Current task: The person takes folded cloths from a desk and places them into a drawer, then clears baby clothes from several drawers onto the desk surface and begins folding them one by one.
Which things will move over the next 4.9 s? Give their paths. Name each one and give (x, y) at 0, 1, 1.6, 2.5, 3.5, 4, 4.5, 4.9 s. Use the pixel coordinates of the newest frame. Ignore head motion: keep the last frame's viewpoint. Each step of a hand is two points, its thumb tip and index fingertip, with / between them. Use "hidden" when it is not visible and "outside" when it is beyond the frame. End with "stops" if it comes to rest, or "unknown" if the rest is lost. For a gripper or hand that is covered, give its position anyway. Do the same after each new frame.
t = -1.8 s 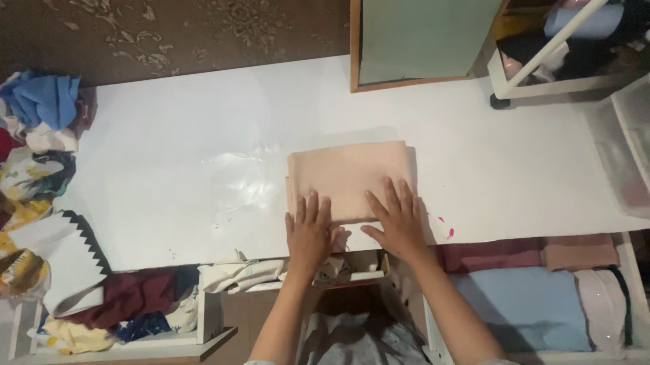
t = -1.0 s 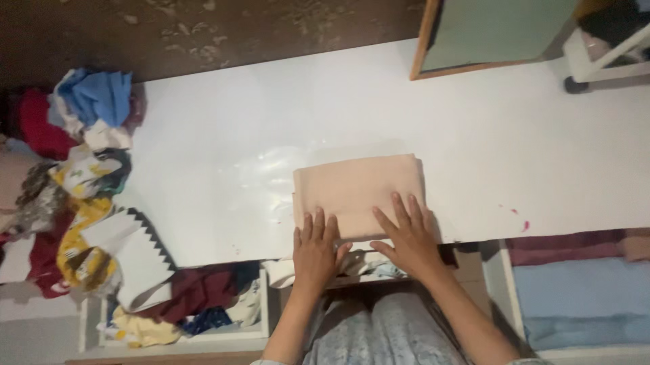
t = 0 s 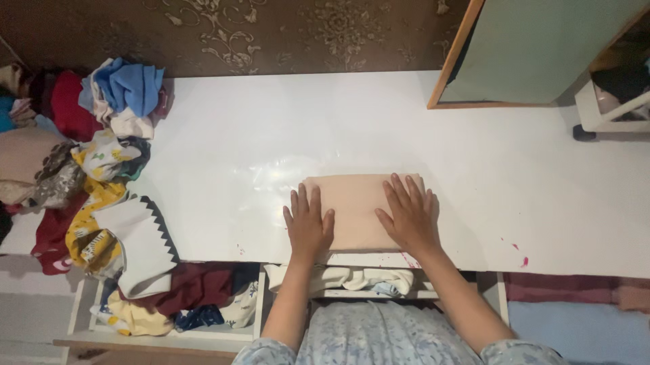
folded peach cloth: (364, 212) (364, 212) (364, 212) (373, 212) (391, 303) (493, 346) outside (598, 364)
left hand: (332, 212)/(315, 188) (355, 221)/(338, 192) (346, 215)/(329, 190) (334, 215)/(316, 206) (339, 309)/(328, 290) (446, 355)/(431, 332) outside/(509, 349) outside/(527, 342)
right hand: (378, 212)/(387, 184) (374, 215)/(384, 185) (366, 216)/(369, 187) (404, 219)/(410, 190) (441, 306)/(448, 277) (546, 342)/(552, 315) outside outside

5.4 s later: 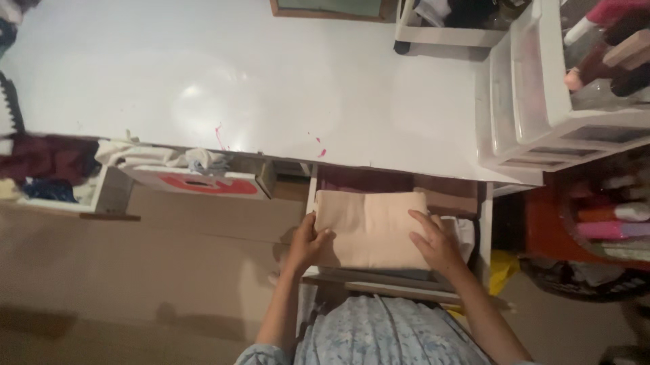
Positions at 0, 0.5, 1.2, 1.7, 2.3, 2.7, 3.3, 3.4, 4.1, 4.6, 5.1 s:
cardboard box: (203, 180) (203, 180) (203, 180) (203, 180) (203, 180) (203, 180) (203, 180) (203, 180) (203, 180) (193, 175) (191, 175)
left hand: (329, 231)/(323, 215) (331, 242)/(320, 230) (349, 260)/(359, 212) (348, 256)/(350, 207) (360, 244)/(339, 205) (351, 218)/(376, 203) (322, 229)/(344, 213) (316, 232)/(335, 213) (198, 176)/(181, 157) (164, 177)/(154, 157) (168, 176)/(161, 163)
right hand: (411, 234)/(411, 211) (421, 258)/(418, 227) (399, 268)/(399, 218) (400, 265)/(399, 218) (412, 243)/(435, 205) (461, 222)/(435, 207) (445, 216)/(420, 207) (431, 216)/(410, 207) (248, 185)/(244, 164) (216, 184)/(209, 159) (215, 178)/(218, 166)

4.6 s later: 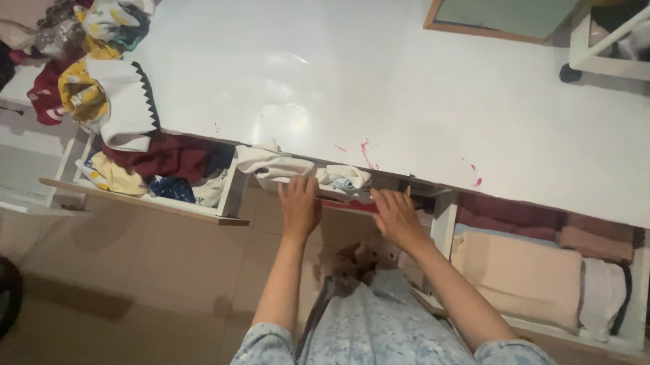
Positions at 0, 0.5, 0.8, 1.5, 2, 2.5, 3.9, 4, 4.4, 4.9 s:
cardboard box: (340, 200) (338, 199) (336, 211) (329, 224) (330, 229) (330, 229) (330, 229) (330, 229) (343, 225) (342, 226)
bunch of cream, yellow and blue baby clothes: (305, 171) (305, 171) (305, 171) (305, 171) (318, 234) (329, 226) (340, 227) stops
left hand: (319, 201)/(315, 181) (322, 201)/(320, 188) (312, 218)/(311, 210) (297, 270)/(296, 261) (269, 240)/(264, 218) (272, 225)/(272, 220) (275, 211)/(288, 197) (289, 216)/(281, 198) (275, 206)/(266, 202) (271, 218)/(265, 213)
right hand: (376, 215)/(375, 190) (375, 209)/(380, 196) (370, 236)/(373, 227) (351, 271)/(356, 250) (373, 227)/(371, 228) (367, 237)/(370, 217) (425, 212)/(393, 198) (428, 212)/(404, 199) (420, 206)/(432, 202) (419, 212)/(425, 215)

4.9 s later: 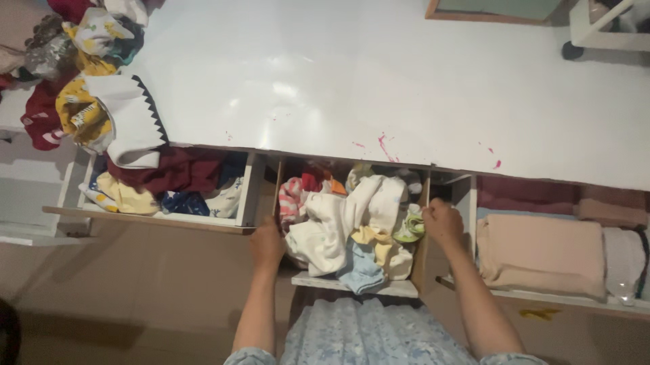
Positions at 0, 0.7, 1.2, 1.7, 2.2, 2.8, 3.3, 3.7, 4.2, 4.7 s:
bunch of cream, yellow and blue baby clothes: (352, 230) (352, 230) (356, 234) (370, 219) (388, 97) (380, 110) stops
bunch of pink, striped and orange baby clothes: (303, 191) (303, 191) (303, 191) (303, 191) (303, 191) (353, 226) (361, 221) (371, 76) (367, 69) (367, 69)
green-print and white baby clothes bunch: hidden hidden hidden hidden hidden hidden hidden (361, 236) (361, 256) (369, 229)
white baby garment with colorful print: hidden hidden hidden hidden (396, 244) (396, 244) (402, 241) (417, 120) (441, 136) (441, 136)
left hand: (277, 227)/(271, 223) (310, 233)/(289, 215) (330, 246)/(317, 222) (352, 224)/(352, 212) (350, 130)/(329, 95) (327, 229)/(314, 193) (343, 222)/(333, 205) (334, 114)/(280, 72) (335, 257)/(335, 232) (360, 232)/(361, 219)
right hand: (425, 206)/(431, 209) (392, 214)/(404, 193) (380, 228)/(382, 193) (397, 219)/(388, 202) (426, 115)/(431, 80) (385, 241)/(381, 207) (391, 231)/(384, 206) (421, 110)/(451, 66) (383, 254)/(376, 228) (387, 237)/(382, 233)

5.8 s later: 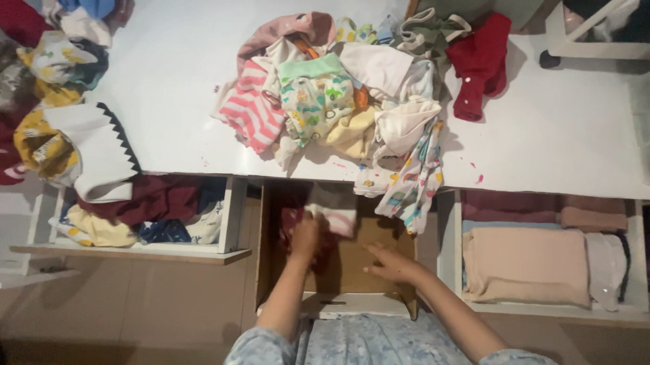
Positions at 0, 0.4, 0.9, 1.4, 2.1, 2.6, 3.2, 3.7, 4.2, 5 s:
cardboard box: (340, 251) (340, 251) (340, 251) (340, 251) (340, 251) (344, 253) (340, 228) (339, 219) (333, 222) (333, 222)
bunch of pink, striped and orange baby clothes: (340, 96) (340, 96) (340, 96) (340, 96) (340, 96) (340, 96) (340, 96) (340, 96) (340, 96) (314, 28)
green-print and white baby clothes bunch: (325, 91) (325, 91) (325, 91) (325, 91) (325, 91) (325, 91) (325, 91) (325, 91) (325, 91) (282, 61)
maroon printed baby top with pink-white cloth: (323, 218) (337, 261) (338, 126) (306, 125) (306, 125) (306, 125) (306, 125) (306, 125) (306, 125) (250, 64)
small maroon printed baby garment: (292, 225) (292, 225) (292, 225) (314, 244) (345, 173) (335, 65) (335, 65) (335, 65) (335, 65) (253, 11)
white baby garment with colorful print: (408, 185) (408, 185) (408, 185) (408, 185) (408, 185) (408, 185) (408, 185) (408, 185) (389, 147) (375, 108)
left hand: (319, 224)/(320, 219) (326, 259)/(323, 247) (282, 183)/(264, 148) (306, 256)/(293, 236) (303, 205)/(273, 162) (280, 280)/(264, 255) (255, 234)/(258, 213) (258, 206)/(259, 190) (274, 145)/(250, 122) (217, 40)/(215, 25)
right hand: (365, 270)/(362, 245) (360, 262)/(355, 258) (441, 191)/(458, 138) (371, 277)/(366, 260) (400, 200)/(400, 190) (412, 271)/(424, 255) (410, 243)/(416, 245) (404, 203)/(409, 207) (394, 149)/(430, 110) (343, 47)/outside

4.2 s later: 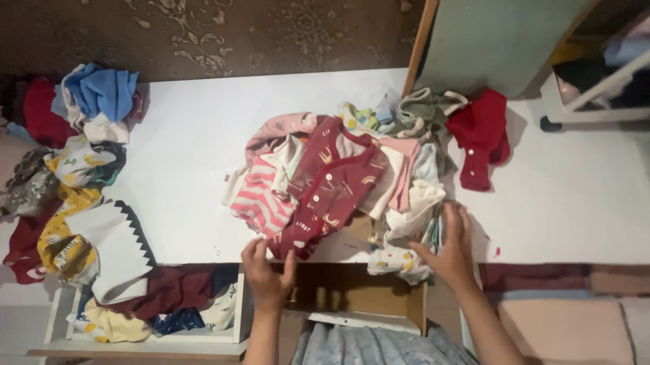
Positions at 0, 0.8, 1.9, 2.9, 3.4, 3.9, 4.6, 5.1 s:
cardboard box: (355, 296) (355, 296) (355, 296) (354, 297) (345, 304) (346, 283) stops
bunch of pink, striped and orange baby clothes: (266, 182) (324, 146) (320, 155) (320, 155) (320, 155) (320, 155) (308, 153) (292, 146)
green-print and white baby clothes bunch: (290, 157) (293, 171) (262, 140) stops
maroon printed baby top with pink-white cloth: (315, 215) (260, 171) (234, 172) stops
small maroon printed baby garment: (337, 167) (260, 123) (188, 135) stops
white baby garment with colorful print: (408, 255) (392, 235) (441, 231) (452, 283) (443, 323) (439, 279) (336, 171) (329, 223)
left hand: (291, 252)/(265, 237) (229, 166)/(226, 149) (295, 210)/(275, 196) (340, 337)/(348, 331) outside/(335, 360) (340, 315)/(340, 315) (324, 208)/(315, 181) (264, 150)/(258, 149)
right hand: (412, 244)/(445, 208) (351, 165)/(369, 125) (443, 222)/(447, 207) (471, 275)/(475, 261) (465, 324)/(464, 309) (455, 281)/(454, 266) (390, 161)/(402, 123) (326, 139)/(326, 121)

